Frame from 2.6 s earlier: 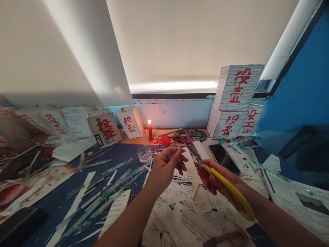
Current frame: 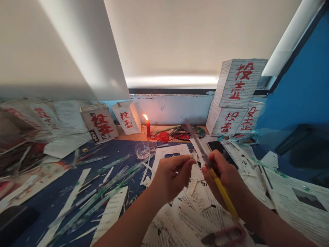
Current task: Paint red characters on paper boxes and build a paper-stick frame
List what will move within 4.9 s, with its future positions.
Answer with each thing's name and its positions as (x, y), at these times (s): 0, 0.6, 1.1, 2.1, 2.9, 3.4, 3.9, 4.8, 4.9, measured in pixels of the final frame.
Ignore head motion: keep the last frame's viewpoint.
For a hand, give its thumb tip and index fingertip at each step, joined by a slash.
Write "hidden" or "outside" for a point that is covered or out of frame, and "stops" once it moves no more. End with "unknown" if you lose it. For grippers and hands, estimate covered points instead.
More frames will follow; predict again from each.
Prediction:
scissors with red and yellow handles: (214, 176) (209, 175) (206, 179) (215, 168) (213, 168) (208, 173) stops
small paper-stick frame: (194, 158) (190, 153) (187, 155) (191, 152) (189, 157) (189, 151) stops
left hand: (194, 162)/(197, 173) (189, 157)/(195, 159) (186, 159)/(190, 169) (190, 152)/(191, 153) (191, 154)/(185, 151) (191, 156)/(188, 149) (194, 158)/(190, 153) stops
right hand: (204, 170)/(210, 171) (201, 174)/(205, 170) (200, 176)/(204, 173) (201, 166)/(202, 169) (203, 169)/(201, 167) (200, 174)/(202, 172) (200, 173)/(203, 173) (201, 174)/(204, 176) (203, 175)/(205, 175)

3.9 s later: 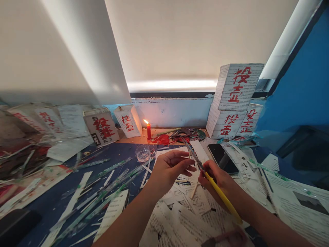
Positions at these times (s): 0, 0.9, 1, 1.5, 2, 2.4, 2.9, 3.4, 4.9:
scissors with red and yellow handles: (208, 176) (208, 178) (208, 177) (207, 178) (206, 178) (207, 178) (218, 175) (206, 199) (211, 219)
small paper-stick frame: (190, 155) (190, 156) (190, 156) (191, 158) (189, 157) (193, 162) (189, 156) (179, 148) hidden
left hand: (193, 161)/(190, 156) (193, 162)/(191, 158) (194, 162)/(191, 157) (194, 162)/(193, 160) (193, 161)/(192, 160) (197, 165)/(194, 167) (192, 159)/(190, 159) (181, 150)/(180, 151) (230, 188)/(214, 169)
right hand: (199, 176)/(203, 176) (201, 177)/(204, 179) (203, 178)/(205, 179) (200, 176)/(203, 177) (200, 177)/(202, 180) (197, 178)/(202, 178) (204, 168)/(210, 174) (209, 206)/(213, 198) (217, 159)/(211, 159)

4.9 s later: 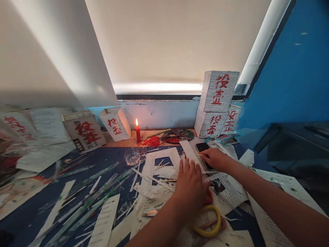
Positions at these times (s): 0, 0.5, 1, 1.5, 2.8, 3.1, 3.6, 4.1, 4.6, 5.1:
thin paper stick: (201, 155) (201, 158) (202, 161) (202, 160) hidden hidden (202, 165) hidden hidden hidden
right hand: (202, 157)/(197, 158) (203, 160)/(202, 165) (204, 160)/(202, 163) (201, 159)/(200, 161) (203, 162)/(204, 167) (203, 163)/(204, 169) (205, 165)/(204, 169) (203, 164)/(203, 169) stops

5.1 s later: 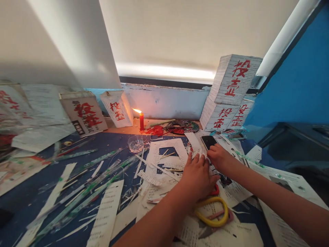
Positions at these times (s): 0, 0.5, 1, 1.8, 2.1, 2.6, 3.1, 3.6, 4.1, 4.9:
thin paper stick: hidden (210, 154) (210, 157) hidden hidden hidden hidden hidden (230, 180) (215, 166)
left hand: (222, 176)/(209, 160) (223, 176)/(209, 160) (223, 178)/(210, 160) (221, 176)/(209, 159) (221, 176)/(209, 159) (221, 176)/(209, 159) (221, 175)/(210, 158) (222, 175)/(212, 159) (166, 155)/(167, 156) (167, 160)/(171, 160)
right hand: (209, 156)/(209, 161) (212, 152)/(210, 153) (212, 151)/(212, 149) (210, 157)/(210, 162) (212, 157)/(211, 162) (211, 157)/(211, 163) (210, 155)/(210, 161) (211, 154)/(206, 152) (238, 183)/(233, 184) (219, 170)/(221, 169)

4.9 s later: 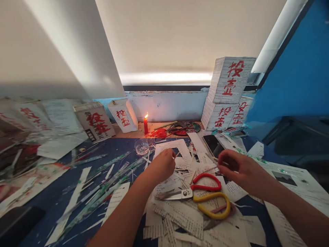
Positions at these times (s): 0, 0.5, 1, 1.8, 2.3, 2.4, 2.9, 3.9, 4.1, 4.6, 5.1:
small paper-stick frame: (176, 155) (181, 168) (184, 159) (190, 157) (191, 157) (191, 157) (191, 158) (184, 155) (184, 154) (183, 155) (177, 155)
thin paper stick: (215, 163) (195, 155) (195, 157) (196, 154) (196, 155) (195, 155) (195, 157) (193, 159) (192, 161) (200, 146) (158, 119)
left hand: (171, 160)/(174, 160) (176, 169)/(177, 171) (181, 161)/(182, 163) (191, 163)/(192, 158) (192, 163)/(193, 158) (191, 162)/(193, 157) (192, 160)/(194, 159) (184, 149)/(185, 153) (183, 148)/(184, 153) (183, 149)/(184, 153) (177, 149)/(178, 154)
right hand: (218, 166)/(220, 166) (196, 156)/(199, 156) (199, 160)/(199, 160) (199, 157)/(196, 156) (199, 159)/(194, 156) (199, 158)/(194, 156) (197, 160)/(193, 159) (198, 163)/(195, 161) (197, 163)/(193, 163) (204, 150)/(202, 148) (162, 116)/(161, 116)

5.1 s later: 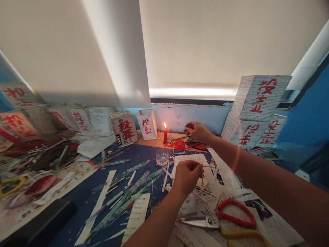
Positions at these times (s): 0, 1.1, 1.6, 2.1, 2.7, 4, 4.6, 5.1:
thin paper stick: (182, 131) hidden (169, 128) (169, 127) (169, 127) hidden (174, 128) (213, 165)

